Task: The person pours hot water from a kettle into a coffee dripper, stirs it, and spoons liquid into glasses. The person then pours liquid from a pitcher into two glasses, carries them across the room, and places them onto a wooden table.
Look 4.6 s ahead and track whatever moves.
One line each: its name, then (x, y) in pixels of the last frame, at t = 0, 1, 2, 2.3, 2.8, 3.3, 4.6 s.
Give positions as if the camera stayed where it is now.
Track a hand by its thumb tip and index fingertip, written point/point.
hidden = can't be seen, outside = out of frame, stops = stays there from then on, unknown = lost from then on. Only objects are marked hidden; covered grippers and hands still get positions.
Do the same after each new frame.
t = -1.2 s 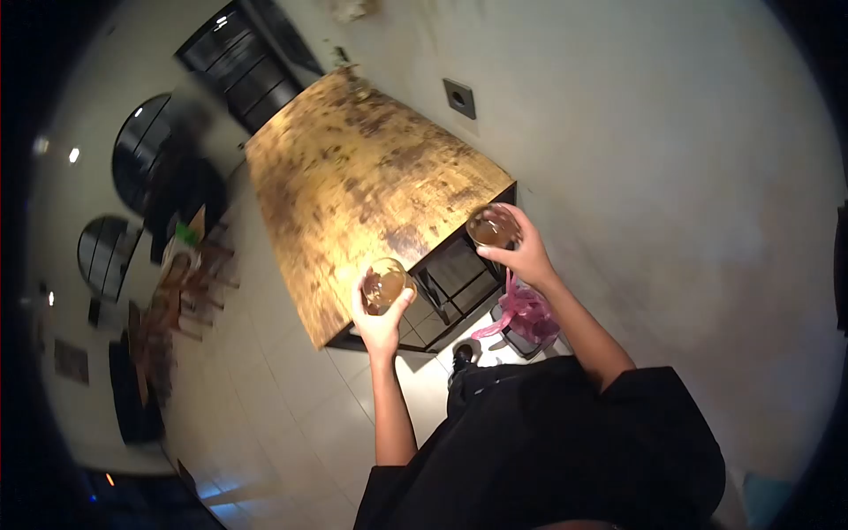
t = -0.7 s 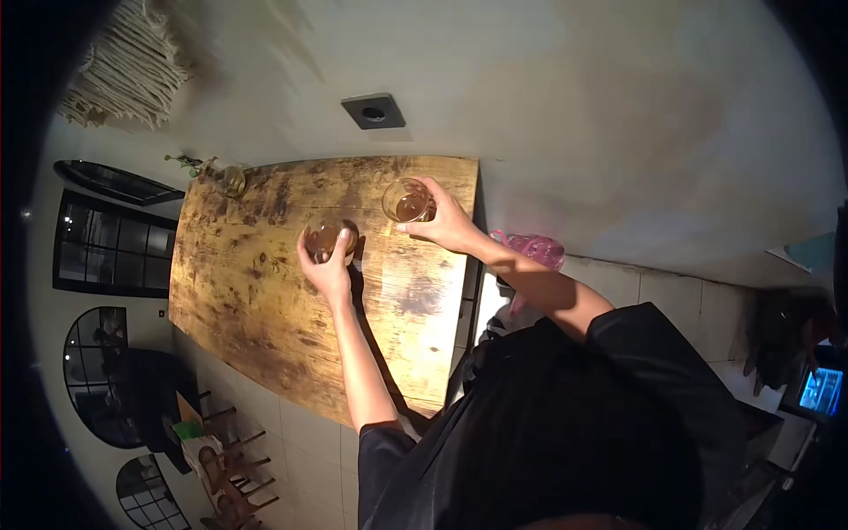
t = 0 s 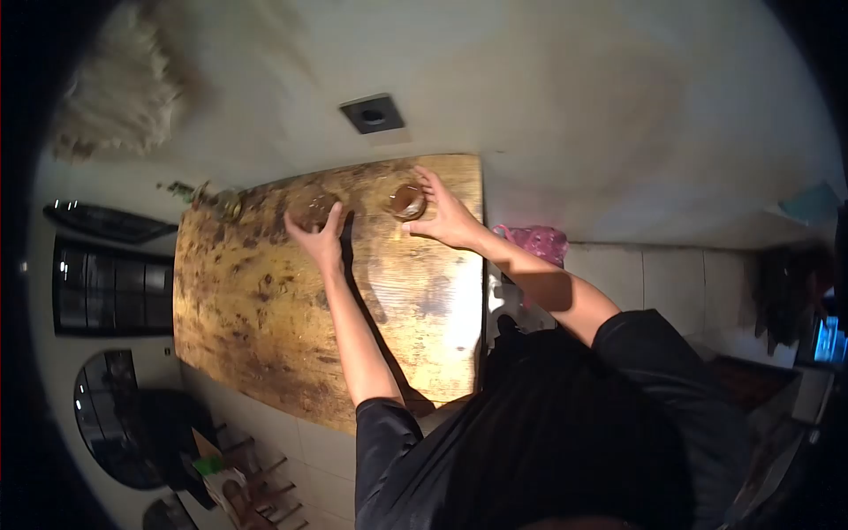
left hand: (336, 203)/(288, 207) (724, 397)/(710, 394) (786, 364)/(783, 362) (796, 360)/(794, 358) (808, 376)/(807, 373) (803, 416)/(803, 413) unknown
right hand: (404, 225)/(418, 170) (708, 403)/(700, 406) (781, 381)/(780, 379) (797, 381)/(796, 382) (795, 389)/(793, 391) (787, 428)/(786, 428) unknown

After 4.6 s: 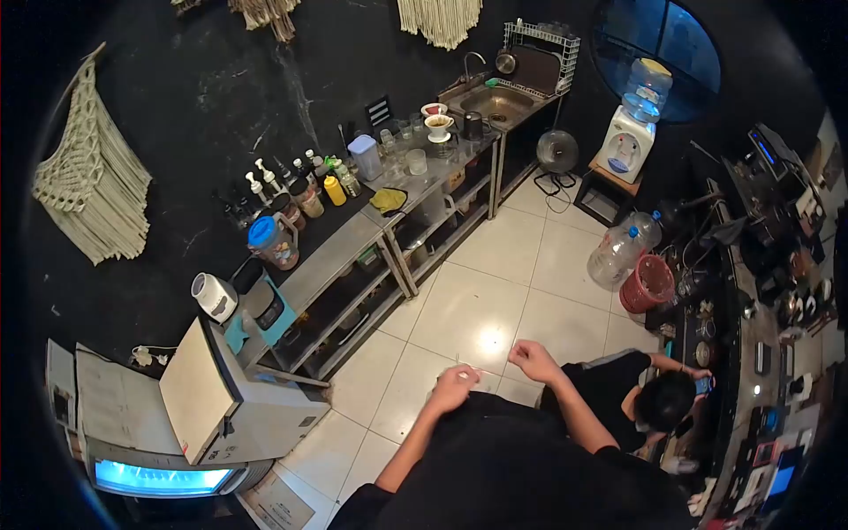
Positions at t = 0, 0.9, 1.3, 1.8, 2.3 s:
left hand: (480, 372)/(476, 382) (488, 160)/(483, 167) (453, 139)/(455, 145) (442, 105)/(434, 107) (429, 118)/(426, 122)
right hand: (510, 356)/(512, 359) (527, 186)/(528, 192) (501, 123)/(508, 128) (481, 116)/(482, 116) (480, 126)/(483, 133)

